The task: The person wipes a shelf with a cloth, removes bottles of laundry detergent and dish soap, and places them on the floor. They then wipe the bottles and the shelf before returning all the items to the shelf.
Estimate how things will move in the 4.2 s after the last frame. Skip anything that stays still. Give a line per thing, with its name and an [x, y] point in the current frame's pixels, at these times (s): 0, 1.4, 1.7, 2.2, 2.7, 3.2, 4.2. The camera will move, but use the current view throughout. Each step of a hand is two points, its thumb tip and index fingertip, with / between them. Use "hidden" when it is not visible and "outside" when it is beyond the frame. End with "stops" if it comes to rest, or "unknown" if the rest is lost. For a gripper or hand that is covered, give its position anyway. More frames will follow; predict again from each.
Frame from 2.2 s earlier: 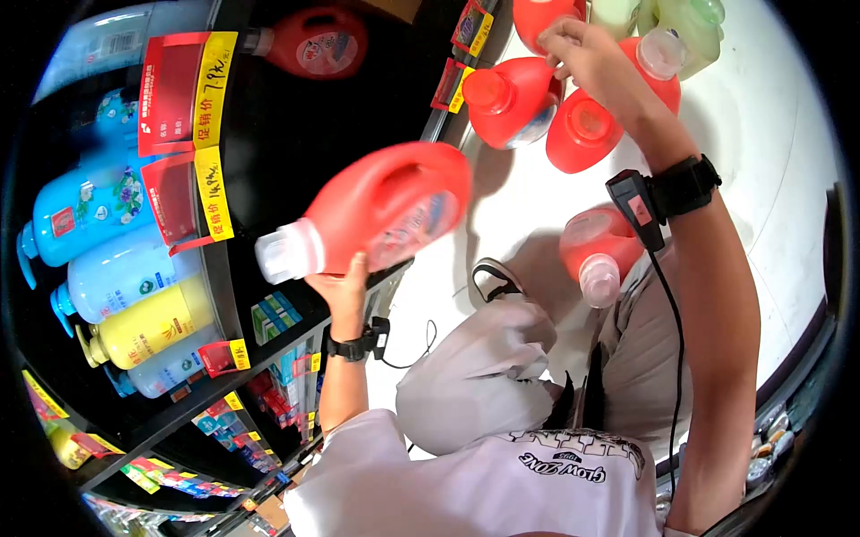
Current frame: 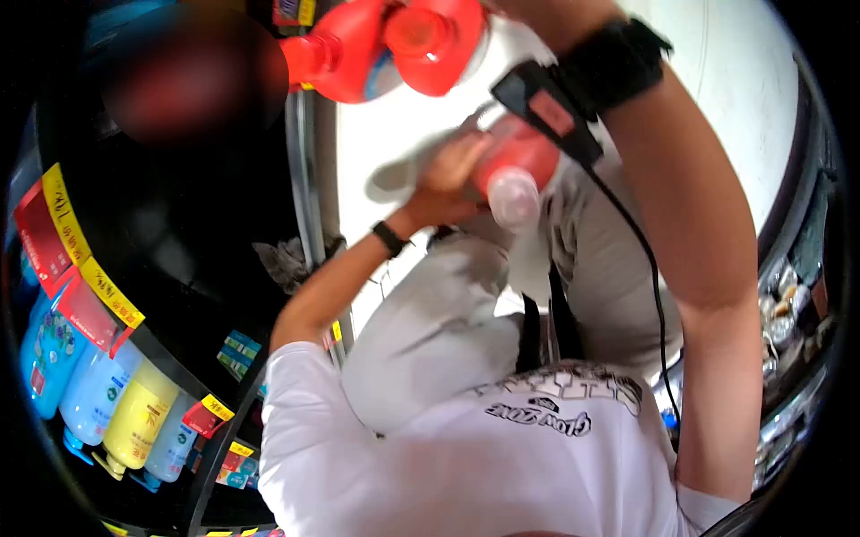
red detergent bottle with clear cap: hidden [222, 87] [209, 74] [204, 75] [211, 86] stops
red detergent bottle with red cap and blue label: [347, 51] [347, 51] [347, 51] [347, 51] [360, 53] [327, 69] [252, 266]

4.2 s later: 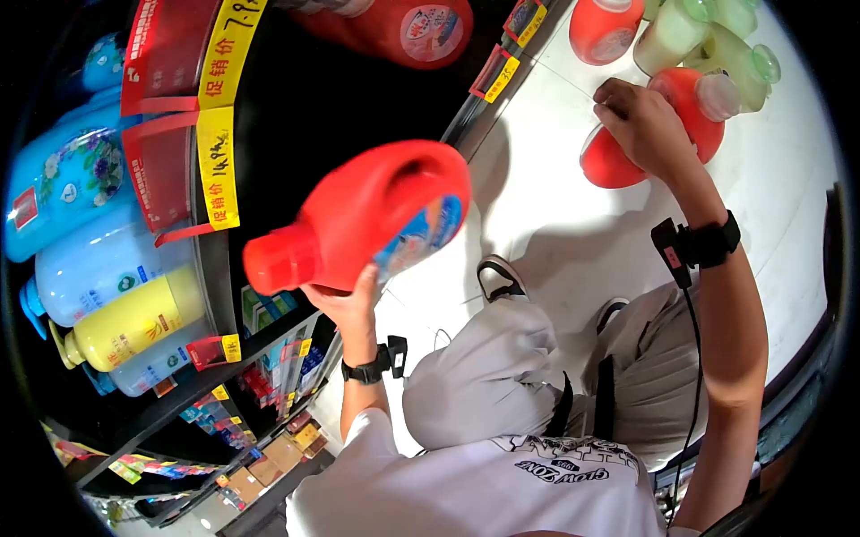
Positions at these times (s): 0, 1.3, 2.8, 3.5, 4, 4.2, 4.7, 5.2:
red detergent bottle with red cap and blue label: [370, 219] [307, 92] [307, 84] [314, 93] stops
red detergent bottle with red cap and blue label: [611, 158] [611, 158] [611, 158] [630, 156] [615, 126] [604, 140] [554, 192] [339, 221]
left hand: [357, 243]/[287, 232] [336, 96]/[284, 110] [329, 99]/[292, 96] [572, 171]/[555, 106] [606, 165]/[595, 96] [595, 181]/[594, 113] [542, 220]/[522, 167] [358, 228]/[312, 202]
right hand: [603, 102]/[605, 99] [608, 102]/[606, 97] [612, 102]/[611, 100] [637, 83]/[629, 106] [648, 132]/[644, 103] [640, 172]/[634, 115] [589, 205]/[573, 159] [387, 155]/[314, 134]

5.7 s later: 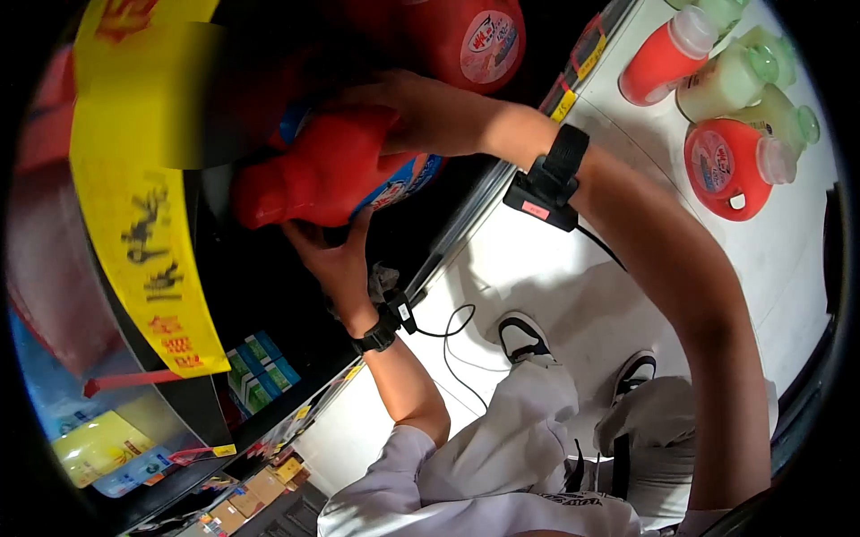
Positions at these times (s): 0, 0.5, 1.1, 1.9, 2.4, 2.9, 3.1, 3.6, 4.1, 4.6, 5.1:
red detergent bottle with red cap and blue label: [343, 168] [363, 136] [401, 101] [421, 131] [421, 131] [421, 131] [421, 131] [421, 131] hidden hidden hidden
red detergent bottle with clear cap: [665, 59] [665, 59] [665, 59] [679, 74] [624, 239] [424, 192] [421, 148] [420, 151] [403, 183] stops
red detergent bottle with clear cap: [731, 168] [731, 168] [731, 168] [731, 168] [731, 168] [731, 168] [731, 168] [731, 168] [717, 176] [655, 222] [323, 329]
crumpled gray cloth: [383, 282] [383, 282] [383, 282] [383, 282] [383, 282] hidden hidden hidden [351, 289] [426, 300] [423, 355]
left hand: [373, 206]/[275, 193] [383, 179]/[298, 173] [363, 165]/[297, 165] [694, 110]/[664, 56] [568, 323]/[561, 278] [424, 221]/[337, 191] [399, 174]/[305, 166] [391, 184]/[305, 171] [375, 260]/[333, 240] [454, 320]/[414, 262] [386, 319]/[350, 310]
right hand: [385, 140]/[325, 101] [377, 188]/[393, 95] [418, 166]/[415, 152] [686, 106]/[672, 102] [643, 234]/[591, 209] [465, 185]/[471, 161] [441, 219]/[441, 158] [810, 203]/[827, 219] [717, 190]/[735, 180] [662, 261]/[691, 205] [343, 353]/[335, 287]

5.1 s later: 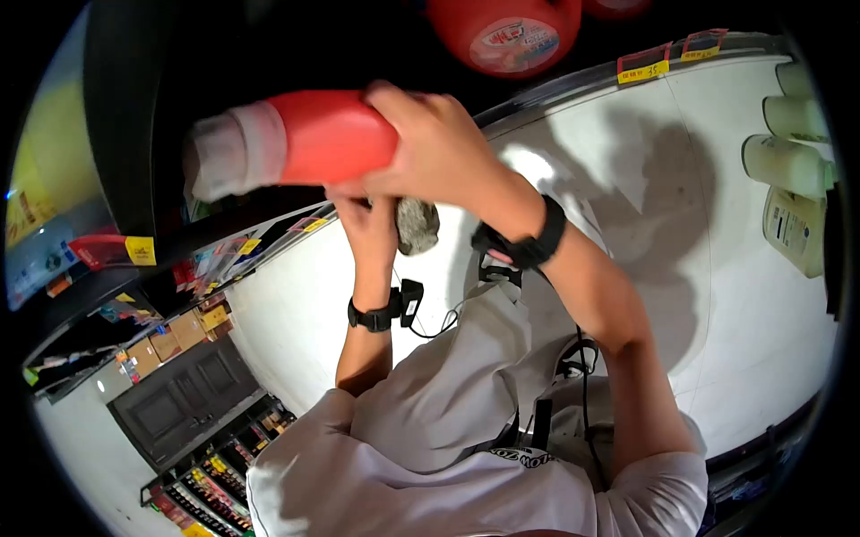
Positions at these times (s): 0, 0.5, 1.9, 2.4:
red detergent bottle with clear cap: [320, 138] [352, 66] [263, 156] [263, 156]
crumpled gray cloth: [417, 222] [439, 183] [287, 491] [212, 516]
left hand: [392, 165]/[350, 143] [399, 171]/[363, 145] [299, 459]/[301, 440] [219, 489]/[222, 464]
right hand: [332, 174]/[359, 94] [356, 109]/[373, 67] outside unknown

